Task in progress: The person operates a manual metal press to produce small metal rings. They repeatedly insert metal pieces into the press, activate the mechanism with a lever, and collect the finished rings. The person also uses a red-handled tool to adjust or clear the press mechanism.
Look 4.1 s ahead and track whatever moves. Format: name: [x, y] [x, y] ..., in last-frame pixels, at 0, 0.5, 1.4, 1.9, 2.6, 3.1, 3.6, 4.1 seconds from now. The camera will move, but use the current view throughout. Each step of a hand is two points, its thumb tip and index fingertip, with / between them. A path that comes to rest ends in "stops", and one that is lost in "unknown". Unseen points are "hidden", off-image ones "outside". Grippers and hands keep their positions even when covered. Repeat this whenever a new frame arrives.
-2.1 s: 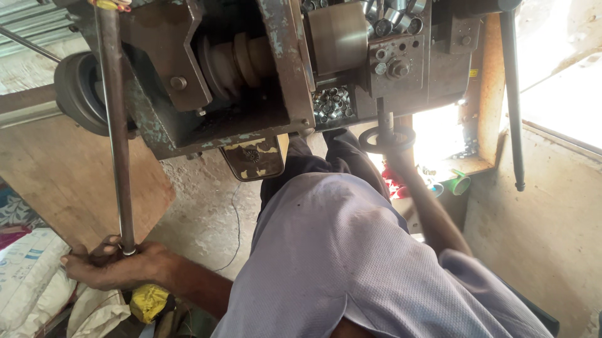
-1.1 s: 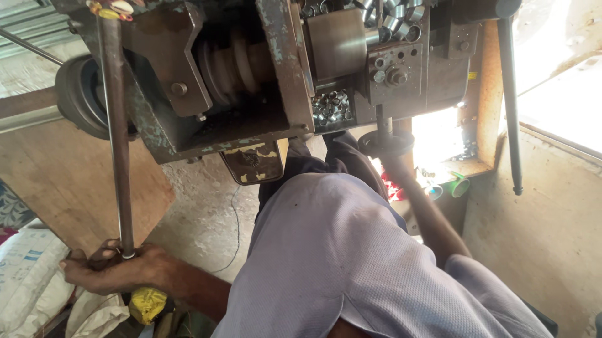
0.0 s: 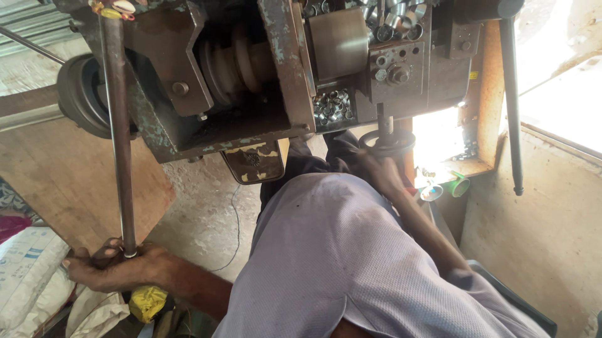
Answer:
left hand: [62, 266]/[88, 256] [67, 267]/[83, 246] [63, 268]/[80, 248] [61, 267]/[81, 250] [64, 271]/[75, 248] [57, 274]/[74, 254] [60, 268]/[80, 250] [62, 264]/[77, 246]
right hand: [364, 156]/[362, 153] [360, 149]/[360, 151] [401, 147]/[386, 153] [432, 133]/[402, 144] [401, 144]/[392, 144] [368, 143]/[372, 137] [362, 152]/[365, 148] [431, 132]/[401, 148]

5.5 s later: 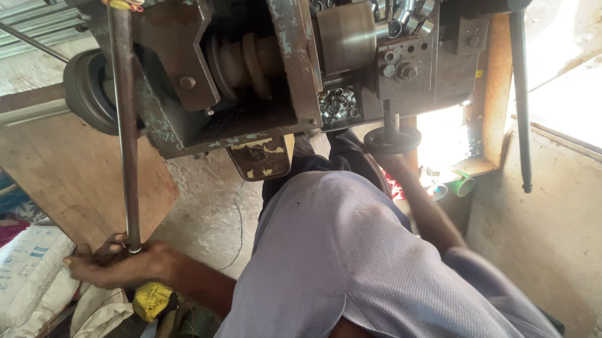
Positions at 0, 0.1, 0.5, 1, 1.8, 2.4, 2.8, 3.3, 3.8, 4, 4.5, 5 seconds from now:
right hand: [361, 144]/[365, 147] [368, 154]/[368, 157] [373, 161]/[377, 156] [437, 129]/[406, 143] [405, 151]/[393, 157] [363, 158]/[373, 142] [367, 157]/[373, 150] [435, 128]/[405, 143] [363, 151]/[362, 151] [406, 139]/[397, 138] [376, 141]/[378, 136] [361, 156]/[361, 148]

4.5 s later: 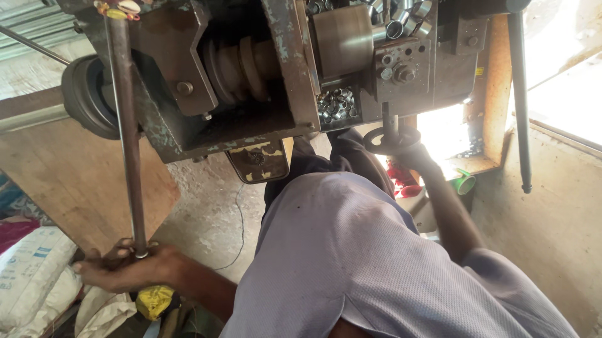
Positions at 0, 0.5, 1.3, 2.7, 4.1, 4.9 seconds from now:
left hand: [74, 271]/[97, 254] [71, 271]/[95, 257] [75, 270]/[92, 253] [73, 269]/[94, 255] [73, 270]/[90, 256] [109, 256]/[125, 239]
right hand: [379, 142]/[382, 136] [365, 157]/[365, 149] [441, 132]/[412, 152] [397, 150]/[396, 148] [356, 150]/[360, 148] [356, 151]/[358, 138]

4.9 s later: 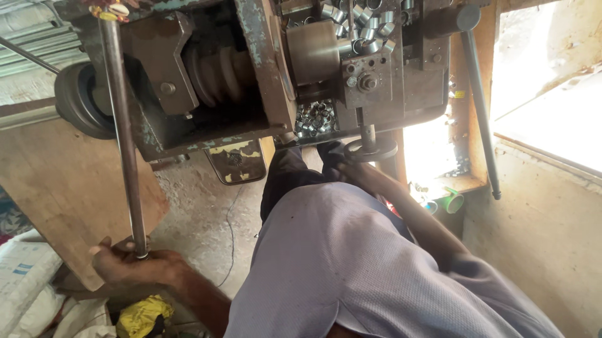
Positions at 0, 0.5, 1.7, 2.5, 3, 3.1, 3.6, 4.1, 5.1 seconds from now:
long steel lever with ball end: [125, 135] [159, 124] [180, 143] [184, 141] [182, 159] [181, 159] [181, 159] [178, 159] [172, 152]
small metal ring: hidden hidden hidden [443, 49] [339, 183] [337, 177] [343, 163] [373, 149] [385, 136]
left hand: [93, 254]/[111, 240] [202, 224]/[180, 207] [217, 216]/[198, 203] [219, 215]/[201, 203] [215, 223]/[194, 209] [215, 224]/[195, 210] [214, 224]/[196, 211] [213, 226]/[193, 212] [208, 224]/[191, 211]
right hand: [344, 165]/[346, 153] [425, 81]/[429, 76] [388, 19]/[377, 23] [450, 53]/[446, 62] [346, 195]/[345, 167] [343, 190]/[337, 164] [364, 171]/[341, 142] [389, 167]/[375, 136] [413, 130]/[387, 143]

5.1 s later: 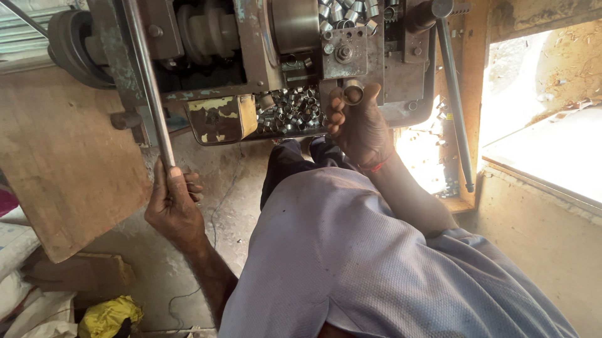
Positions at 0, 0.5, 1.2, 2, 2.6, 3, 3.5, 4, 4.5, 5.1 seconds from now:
long steel lever with ball end: [150, 84] [150, 84] [151, 88] [158, 109] stops
small metal ring: [353, 94] [352, 99] [314, 139] [292, 167] [280, 181] [270, 199] [279, 149] [289, 136] [287, 140] [291, 143]
red cylindrical tool: hidden hidden hidden hidden hidden hidden [393, 153] [347, 145] [329, 138] [327, 141]
left hand: [176, 169]/[161, 156] [176, 170]/[162, 157] [175, 173]/[161, 164] [322, 169]/[321, 143] [289, 188]/[285, 174] [280, 203]/[276, 190] [271, 158]/[272, 133] [288, 147]/[283, 125] [286, 150]/[283, 130] [285, 148]/[289, 132]
right hand: [378, 86]/[355, 102] [376, 86]/[357, 109] [333, 145]/[317, 145] [329, 158]/[320, 156] [366, 105]/[362, 110] [355, 105]/[359, 103] [378, 165]/[388, 147] [352, 158]/[356, 137] [333, 153]/[337, 136] [334, 154]/[336, 139]

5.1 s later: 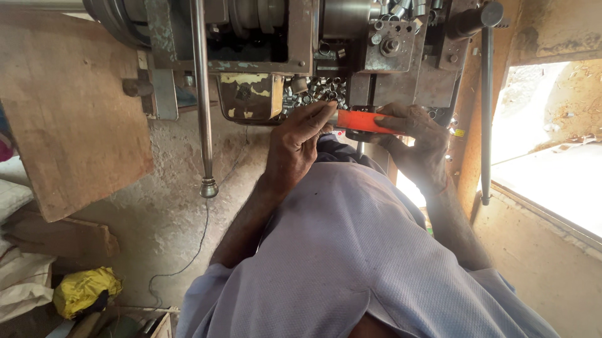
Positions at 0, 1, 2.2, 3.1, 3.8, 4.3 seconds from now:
small metal ring: [333, 117] [335, 134] hidden [359, 135] [341, 159] [340, 170]
red cylindrical tool: [369, 122] [370, 144] [360, 139] [371, 136] [362, 159] [360, 171]
left hand: [324, 122]/[335, 105] [341, 143]/[346, 121] [364, 152]/[352, 97] [360, 149]/[350, 139] [347, 171]/[345, 151] [345, 180]/[343, 165]
right hand: [372, 136]/[379, 120] [360, 155]/[371, 130] [357, 155]/[356, 124] [366, 150]/[362, 121] [351, 170]/[356, 149] [352, 181]/[356, 162]

